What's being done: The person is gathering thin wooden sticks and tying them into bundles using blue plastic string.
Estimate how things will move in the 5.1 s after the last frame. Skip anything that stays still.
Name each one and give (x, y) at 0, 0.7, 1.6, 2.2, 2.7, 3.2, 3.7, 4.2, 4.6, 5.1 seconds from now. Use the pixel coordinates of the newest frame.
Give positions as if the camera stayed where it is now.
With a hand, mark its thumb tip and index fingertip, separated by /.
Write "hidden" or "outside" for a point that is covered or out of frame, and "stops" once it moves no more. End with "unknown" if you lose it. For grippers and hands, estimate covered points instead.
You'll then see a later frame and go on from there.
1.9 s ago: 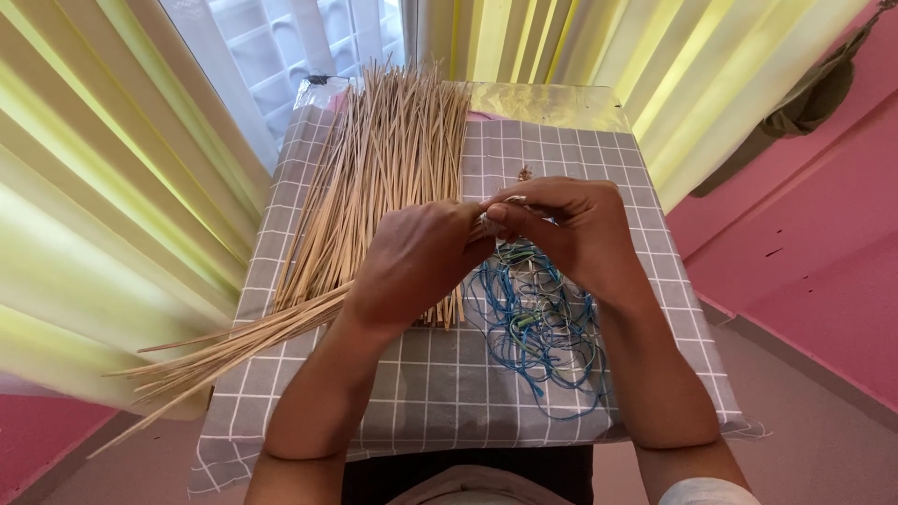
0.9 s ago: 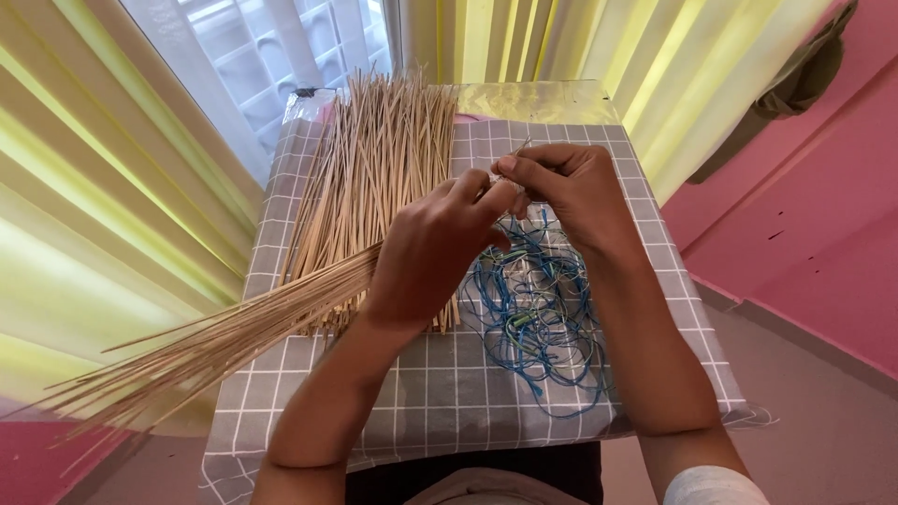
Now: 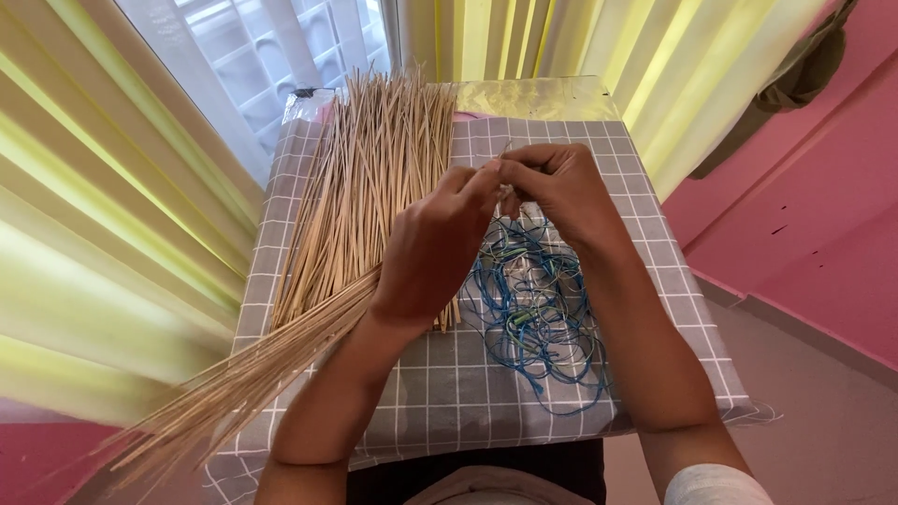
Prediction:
tied bundle of thin wooden sticks: (334, 317) (334, 323) (335, 327) (340, 329) (328, 317) (318, 315) (345, 339) (307, 302) (310, 325) (335, 356)
left hand: (494, 194)/(497, 190) (494, 207)/(496, 204) (497, 220)/(520, 211) (484, 215)/(508, 206) (467, 183)/(473, 189) (479, 185)/(481, 192) (530, 248)/(539, 243) (438, 167)/(424, 182) (465, 186)/(454, 198) (506, 204)/(498, 214)
right hand: (494, 165)/(493, 165) (488, 166)/(482, 165) (500, 172)/(489, 172) (496, 168)/(498, 165) (505, 168)/(495, 174) (507, 189)/(502, 196) (502, 176)/(500, 187) (469, 166)/(456, 172) (479, 194)/(480, 192) (523, 187)/(511, 189)

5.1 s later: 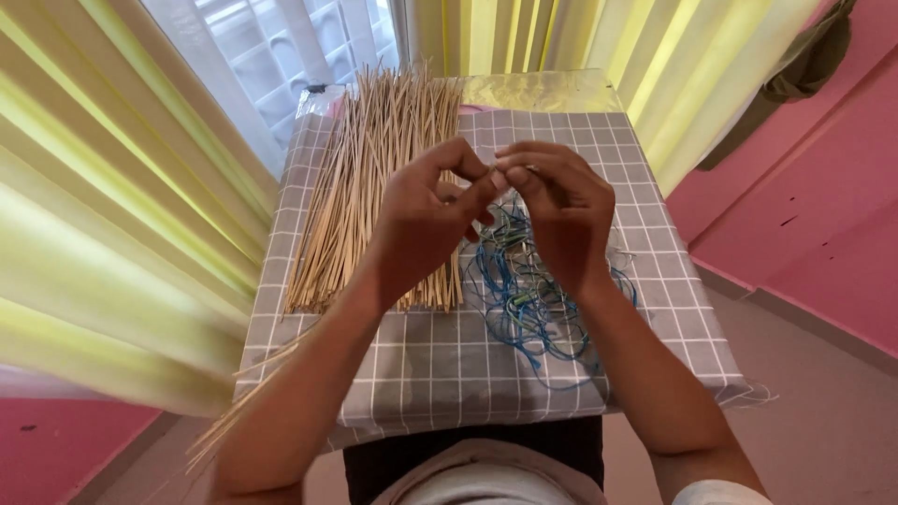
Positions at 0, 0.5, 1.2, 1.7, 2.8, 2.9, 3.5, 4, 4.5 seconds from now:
tied bundle of thin wooden sticks: (344, 316) (416, 411) (433, 423) (443, 429) (444, 436) (445, 437) (449, 448) stops
left hand: (497, 179)/(490, 189) (474, 304)/(472, 312) (477, 310)/(478, 314) (487, 311)/(479, 318) (490, 326)/(483, 327) (491, 327)/(486, 328) (504, 337)/(503, 335) (507, 340)/(503, 336) (508, 344)/(506, 342)
right hand: (514, 164)/(503, 167) (491, 298)/(484, 298) (489, 310)/(484, 303) (492, 316)/(485, 309) (497, 313)/(493, 305) (497, 316)/(494, 307) (511, 322)/(508, 313) (503, 318)/(496, 312) (501, 316)/(494, 312)

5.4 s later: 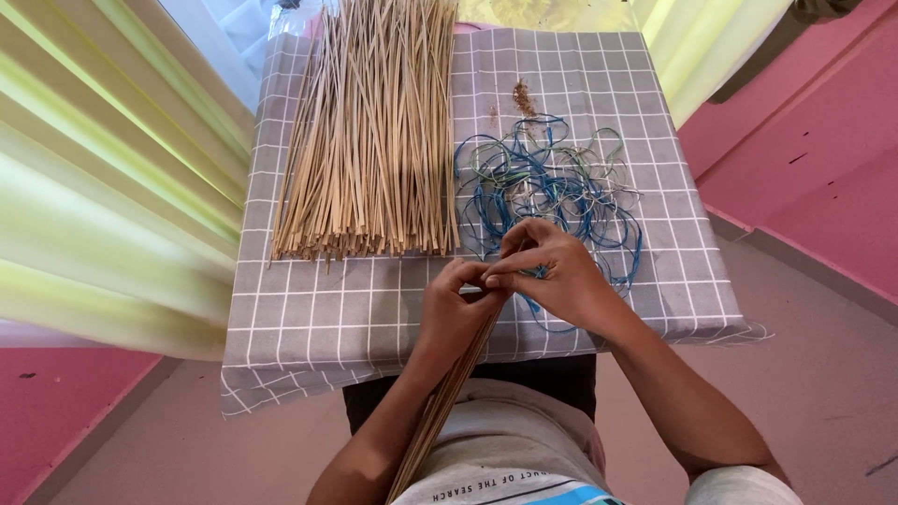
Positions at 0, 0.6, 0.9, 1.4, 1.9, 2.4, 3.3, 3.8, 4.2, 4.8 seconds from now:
left hand: (504, 280)/(499, 271) (504, 282)/(493, 279) (503, 280)/(493, 278) (500, 282)/(491, 276) (502, 287)/(493, 285) (496, 286)/(488, 285) (494, 272)/(490, 281) (485, 267)/(494, 273) (492, 276)/(500, 278) (499, 283)/(502, 280)
right hand: (494, 274)/(486, 271) (520, 271)/(513, 253) (512, 286)/(505, 271) (511, 290)/(506, 273) (517, 286)/(522, 288) (517, 287)/(507, 275) (517, 293)/(509, 278) (518, 304)/(505, 290) (513, 292)/(498, 284) (517, 275)/(506, 270)

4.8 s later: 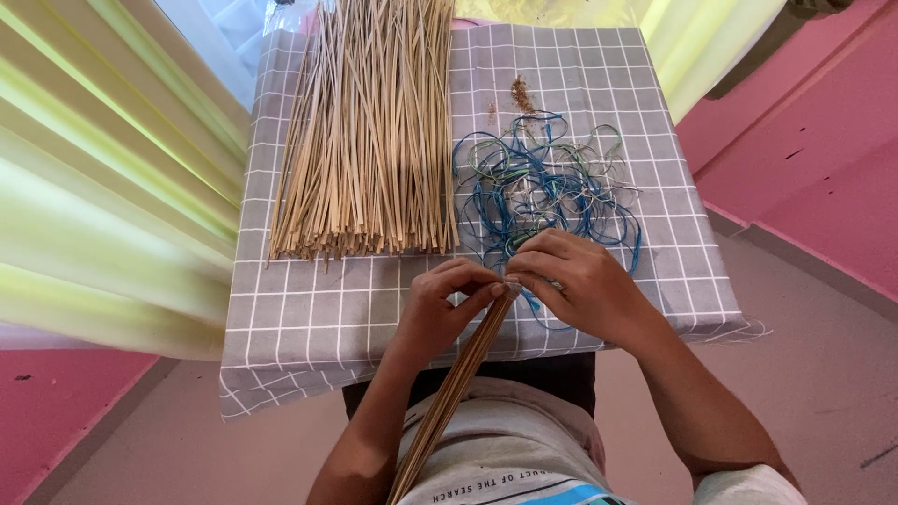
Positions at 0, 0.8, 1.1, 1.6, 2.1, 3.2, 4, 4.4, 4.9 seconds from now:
left hand: (499, 282)/(503, 279) (497, 281)/(496, 282) (497, 281)/(498, 284) (498, 283)/(499, 285) (501, 288)/(502, 287) (501, 280)/(507, 283) (502, 284)/(507, 286) (501, 282)/(503, 280) (513, 300)/(513, 292)
right hand: (517, 275)/(507, 269) (523, 286)/(519, 275) (514, 284)/(509, 274) (515, 289)/(507, 277) (520, 289)/(511, 273) (523, 290)/(517, 276) (512, 302)/(514, 289) (521, 298)/(529, 286) (526, 294)/(527, 275)

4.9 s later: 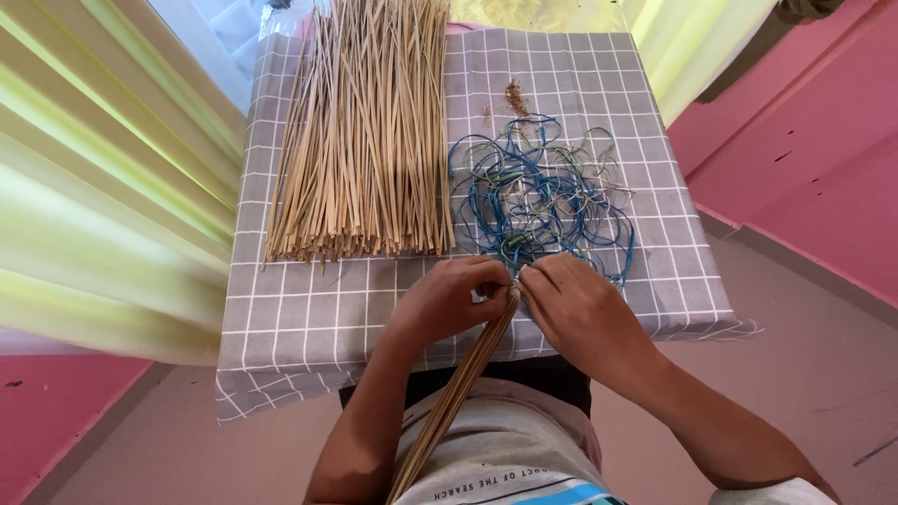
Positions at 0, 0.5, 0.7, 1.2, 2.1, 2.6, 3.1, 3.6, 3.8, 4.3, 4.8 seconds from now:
tied bundle of thin wooden sticks: (459, 387) (468, 384) (467, 380) (459, 375) (459, 378) (458, 381) (502, 380) (451, 189) (587, 105) (668, 63) (659, 59)
left hand: (508, 299)/(508, 291) (516, 302)/(518, 297) (516, 290)/(507, 295) (514, 279)/(506, 296) (501, 276)/(501, 290) (517, 286)/(518, 285) (606, 366)/(593, 376) (589, 372)/(593, 373) (571, 325)/(601, 305) (302, 115)/(313, 103) (279, 120)/(275, 99)
right hand: (521, 292)/(522, 274) (528, 302)/(525, 282) (531, 302)/(528, 286) (533, 292)/(526, 279) (534, 293)/(532, 290) (537, 293)/(536, 286) (498, 356)/(476, 384) (537, 293)/(509, 283) (606, 160)/(585, 169) (641, 80)/(672, 79) (619, 82)/(663, 95)

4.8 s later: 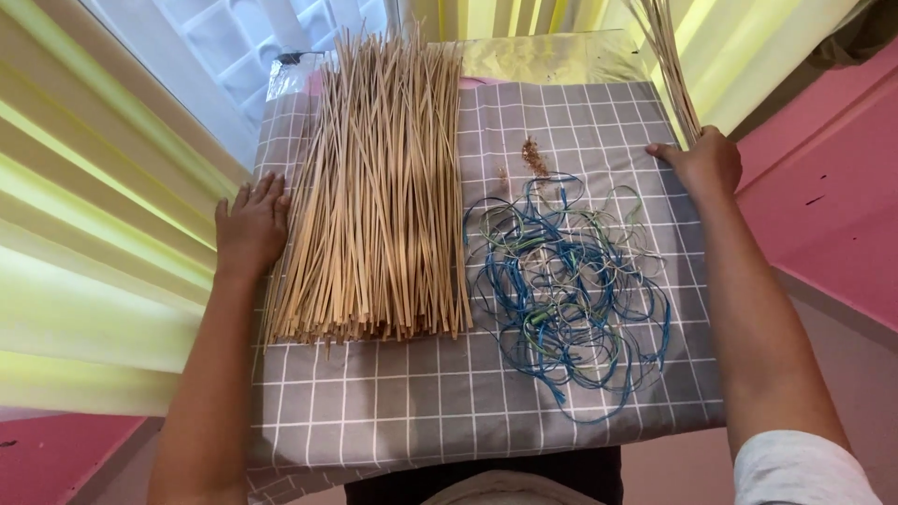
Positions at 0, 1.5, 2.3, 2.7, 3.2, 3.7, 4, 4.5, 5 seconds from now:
tied bundle of thin wooden sticks: (688, 123) (640, 130) (648, 145) stops
handful of loose thin wooden sticks: hidden hidden hidden (324, 194) (331, 195) (341, 198) (341, 198) (338, 193) (329, 209)
left hand: (285, 197)/(281, 173) (386, 239)/(374, 230) (393, 203)/(335, 194) (370, 199)/(344, 196) (360, 205)/(345, 209) (382, 205)/(348, 206) (372, 193)/(340, 197) (352, 181)/(340, 199) (335, 172)/(347, 189)
right hand: (643, 144)/(692, 157) (638, 166)/(666, 151) (420, 241)/(415, 236) (440, 233)/(429, 234) (442, 245)/(429, 244) (440, 248)/(428, 251) (440, 250)/(427, 252) (440, 249)/(427, 251) (437, 252)/(418, 256)

